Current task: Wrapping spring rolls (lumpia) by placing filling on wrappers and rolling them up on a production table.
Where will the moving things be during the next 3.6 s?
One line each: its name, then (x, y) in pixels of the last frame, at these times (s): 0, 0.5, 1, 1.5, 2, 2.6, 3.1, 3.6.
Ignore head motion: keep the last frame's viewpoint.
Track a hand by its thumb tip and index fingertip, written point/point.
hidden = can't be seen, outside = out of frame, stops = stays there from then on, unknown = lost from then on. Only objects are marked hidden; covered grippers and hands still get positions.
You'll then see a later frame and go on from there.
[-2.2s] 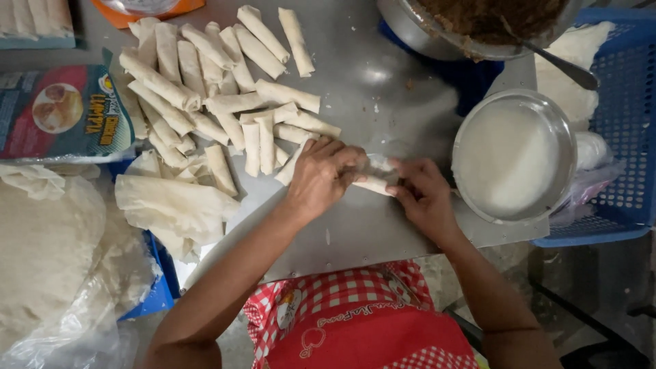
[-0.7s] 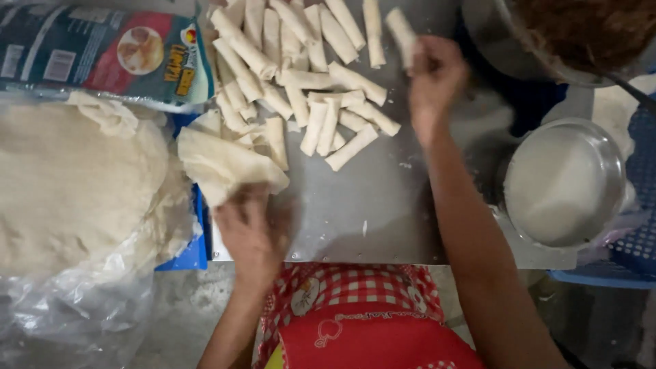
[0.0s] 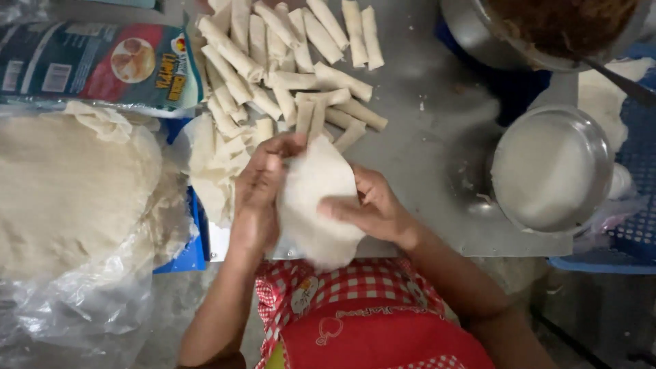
lumpia wrapper / spring roll: (320, 202) (350, 207) (355, 202) (389, 194) (382, 201) (383, 196) (383, 203) (383, 203)
metal fork: (610, 75) (610, 75) (610, 75) (610, 75) (610, 75) (610, 75) (608, 65) (590, 50)
left hand: (276, 155)/(301, 136) (330, 175)/(319, 170) (324, 167)/(333, 159) (363, 233)/(373, 229) (358, 257)/(365, 244) (355, 247)/(355, 245) (370, 266)/(385, 249) (373, 259)/(377, 246)
right hand: (320, 214)/(316, 182) (371, 230)/(386, 193) (387, 213)/(391, 209) (450, 234)/(461, 238) (412, 217)/(414, 205) (362, 271)/(357, 228) (607, 93)/(612, 64) (630, 72)/(627, 60)

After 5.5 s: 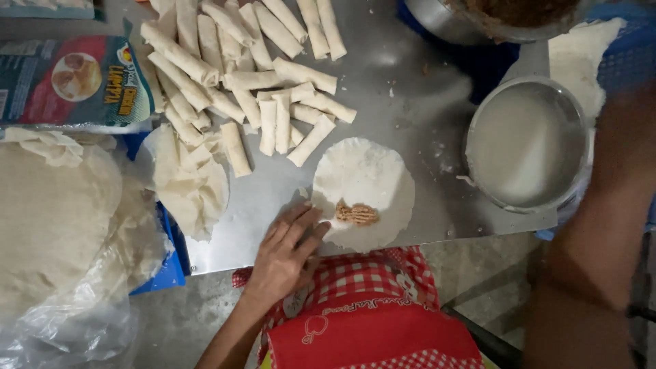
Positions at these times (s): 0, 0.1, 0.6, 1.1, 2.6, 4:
lumpia wrapper / spring roll: (363, 194) (363, 194) (363, 194) (363, 194) (363, 188) (366, 175)
left hand: (311, 246)/(328, 226) (309, 240)/(327, 225) (308, 227)/(324, 221) (314, 229)/(324, 224) (346, 218)/(340, 219) (328, 196)/(336, 177)
right hand: (606, 62)/(603, 64) (573, 49)/(571, 18) (421, 114)/(423, 59) (387, 192)/(380, 181) (369, 224)/(365, 215) (394, 200)/(385, 188)

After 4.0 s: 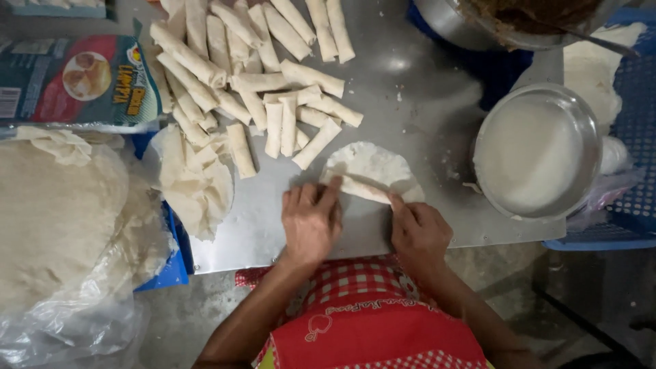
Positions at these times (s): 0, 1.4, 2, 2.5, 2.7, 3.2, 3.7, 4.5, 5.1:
lumpia wrapper / spring roll: (370, 179) (373, 178) (371, 181) (372, 177) (374, 174) (375, 170) (377, 165) (379, 125) (343, 21)
spring roll: (317, 144) (317, 144) (317, 144) (317, 144) (317, 144) (317, 144) (317, 144) (329, 165) (316, 166)
left hand: (332, 199)/(340, 181) (358, 195)/(365, 193) (365, 181)/(361, 181) (364, 163)/(362, 160) (364, 173)/(358, 173) (361, 162)/(359, 160) (361, 163)/(359, 159) (302, 188)/(301, 179) (240, 207)/(231, 213)
right hand: (398, 205)/(389, 193) (373, 209)/(370, 197) (375, 187)/(372, 185) (381, 174)/(384, 173) (376, 191)/(386, 179) (387, 167)/(386, 159) (384, 178)/(392, 162) (398, 129)/(400, 144) (355, 49)/(358, 15)

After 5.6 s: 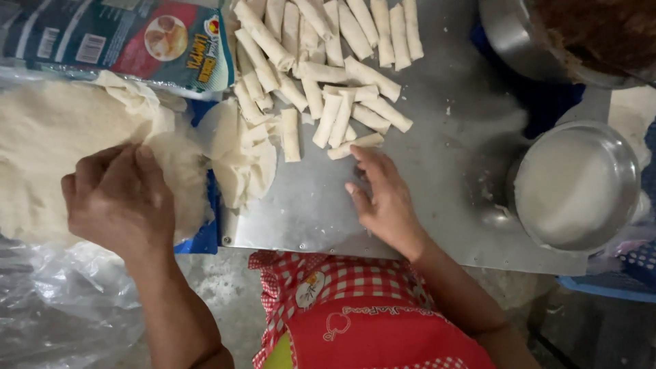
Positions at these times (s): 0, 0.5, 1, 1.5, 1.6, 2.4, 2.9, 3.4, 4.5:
lumpia wrapper / spring roll: (102, 159) (319, 172) (359, 199) (368, 213) (368, 211) (383, 208) (374, 202) (376, 201) (446, 185)
spring roll: (356, 147) (370, 155) stops
stack of round wrappers: (87, 162) (211, 181) (217, 169) (228, 173) stops
left hand: (133, 144)/(127, 154) (348, 205)/(347, 201) (279, 175)/(278, 166) (330, 190)/(325, 186) (331, 195)/(328, 190) (345, 185)/(342, 181) (350, 213)/(342, 167) (349, 191)/(346, 178) (403, 189)/(409, 188)
right hand: (348, 185)/(353, 151) (354, 196)/(353, 164) (410, 180)/(407, 178) (407, 195)/(418, 197) (415, 186)/(418, 193) (414, 185)/(408, 181) (385, 222)/(393, 176) (390, 193)/(394, 183) (436, 248)/(411, 258)

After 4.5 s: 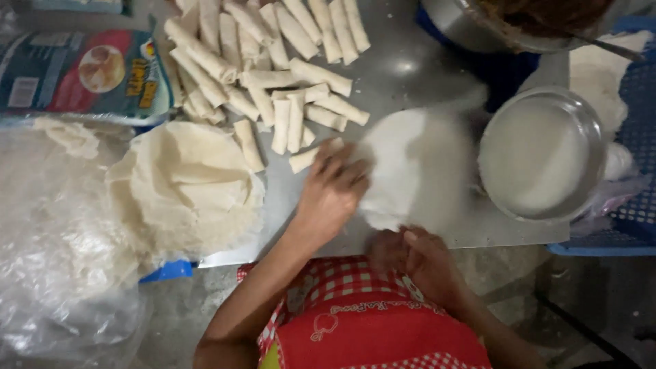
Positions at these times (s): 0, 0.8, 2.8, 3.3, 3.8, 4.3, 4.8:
lumpia wrapper / spring roll: (412, 170) (371, 186) (376, 190) stops
metal fork: (603, 44) (603, 44) hidden (455, 182) (425, 228) (416, 215) (493, 147)
left hand: (365, 181)/(370, 180) (354, 234)/(348, 218) (347, 248)/(350, 243) (348, 244)/(348, 239) (349, 249)/(346, 245) (346, 244)/(347, 242) (358, 251)/(355, 249)
right hand: (413, 234)/(391, 248) (383, 200)/(400, 157) unknown

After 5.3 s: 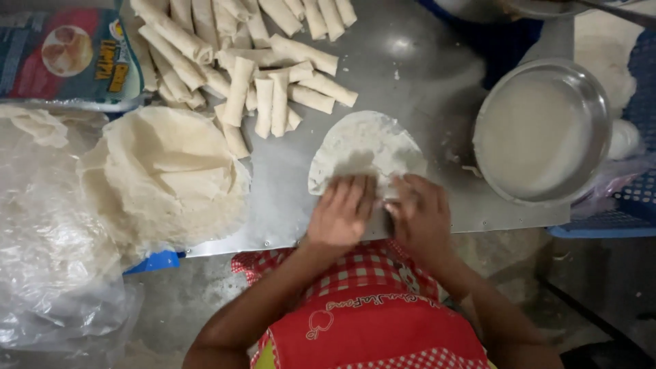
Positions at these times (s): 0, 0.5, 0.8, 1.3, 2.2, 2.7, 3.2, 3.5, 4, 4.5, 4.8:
lumpia wrapper / spring roll: (367, 159) (368, 167) (365, 163) (367, 159) (378, 158) (379, 155) (382, 151) (380, 150) (382, 153) (380, 145) (373, 131)
left hand: (372, 194)/(373, 185) (368, 211)/(372, 206) (362, 234)/(378, 216) (387, 198)/(387, 171) (361, 198)/(368, 190) (364, 187)/(365, 188) (366, 171)/(361, 176) (362, 172)/(367, 173) (371, 157)/(368, 144) (372, 151)/(363, 151) (342, 120)/(349, 119)
right hand: (383, 206)/(393, 179) (377, 216)/(381, 211) (385, 210)/(380, 204) (395, 201)/(397, 189) (385, 202)/(376, 197) (374, 199)/(374, 192) (379, 187)/(377, 177) (380, 181)/(381, 170) (389, 167)/(401, 154) (383, 187)/(384, 154) (380, 190)/(373, 138)

